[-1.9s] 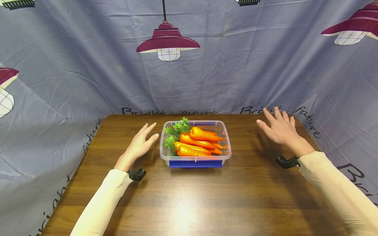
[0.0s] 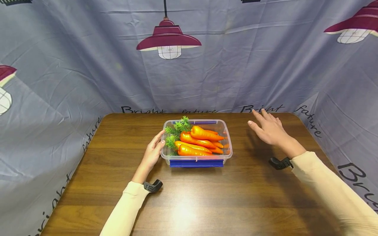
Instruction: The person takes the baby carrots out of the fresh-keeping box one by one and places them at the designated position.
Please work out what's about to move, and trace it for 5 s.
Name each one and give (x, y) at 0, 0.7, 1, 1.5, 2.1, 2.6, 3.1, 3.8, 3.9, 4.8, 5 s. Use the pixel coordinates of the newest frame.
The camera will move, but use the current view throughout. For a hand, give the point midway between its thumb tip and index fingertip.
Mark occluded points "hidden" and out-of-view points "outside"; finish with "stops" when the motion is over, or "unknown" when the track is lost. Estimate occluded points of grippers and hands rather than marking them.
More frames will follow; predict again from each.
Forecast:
orange carrot with green top: (205, 134) (205, 134) (205, 134) (200, 133) (201, 133) (201, 132) (217, 124) (239, 128) (241, 131) (236, 144) (236, 145)
right hand: (254, 115) (223, 118) (211, 123) (202, 130) (202, 132) (203, 129) (219, 116) (244, 117) (246, 120) (240, 133) (240, 134)

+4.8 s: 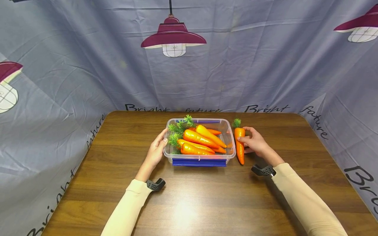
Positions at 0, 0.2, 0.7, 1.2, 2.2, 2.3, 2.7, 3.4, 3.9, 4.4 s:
right hand: (244, 133) (244, 134) (243, 134) (246, 134) (242, 135) (242, 135) (241, 135) (245, 125) (226, 119) (211, 125)

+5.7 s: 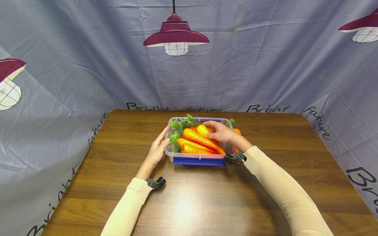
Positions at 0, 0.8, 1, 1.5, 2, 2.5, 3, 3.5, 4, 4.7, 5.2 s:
yellow-orange carrot with green top: (205, 132) (223, 121) (232, 120) (251, 128) (251, 140) (248, 144) stops
right hand: (207, 130) (227, 109) (238, 107) (256, 118) (256, 130) (253, 135) (252, 134) (254, 134) (254, 134) (255, 133) (255, 121)

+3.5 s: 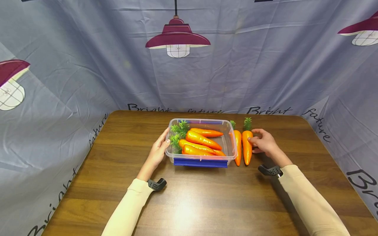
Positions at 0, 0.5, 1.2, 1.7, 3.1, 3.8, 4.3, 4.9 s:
deep orange carrot with green top: (202, 140) (202, 140) (202, 140) (202, 140) (202, 140) (197, 138) (200, 137) (217, 128)
right hand: (254, 135) (254, 135) (255, 134) (256, 123) (197, 132) (195, 136) (196, 132) (217, 114)

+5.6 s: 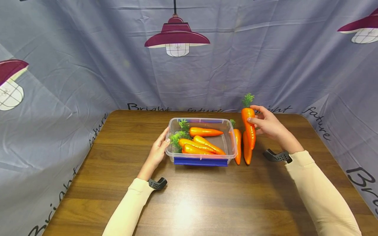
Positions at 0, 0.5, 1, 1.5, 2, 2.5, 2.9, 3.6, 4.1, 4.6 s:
deep orange carrot with green top: (249, 127) (265, 137) (263, 145) (260, 147) (258, 147) (256, 146) (258, 146) (258, 146) (259, 146) (264, 145)
right hand: (253, 112) (270, 125) (268, 133) (265, 135) (264, 135) (262, 134) (265, 133) (263, 134) (267, 132) (271, 125)

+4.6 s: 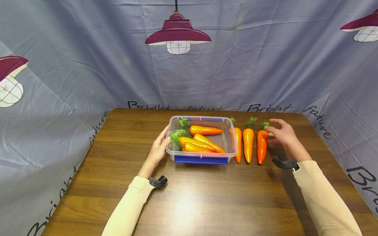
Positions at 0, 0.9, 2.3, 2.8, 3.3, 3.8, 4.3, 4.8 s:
orange carrot with green top: (197, 148) (197, 148) (194, 148) (197, 147) (198, 142) (203, 134) (204, 132) (200, 139)
right hand: (271, 124) (228, 117) (192, 147) (192, 142) (193, 133) (202, 119) (209, 122) (201, 129)

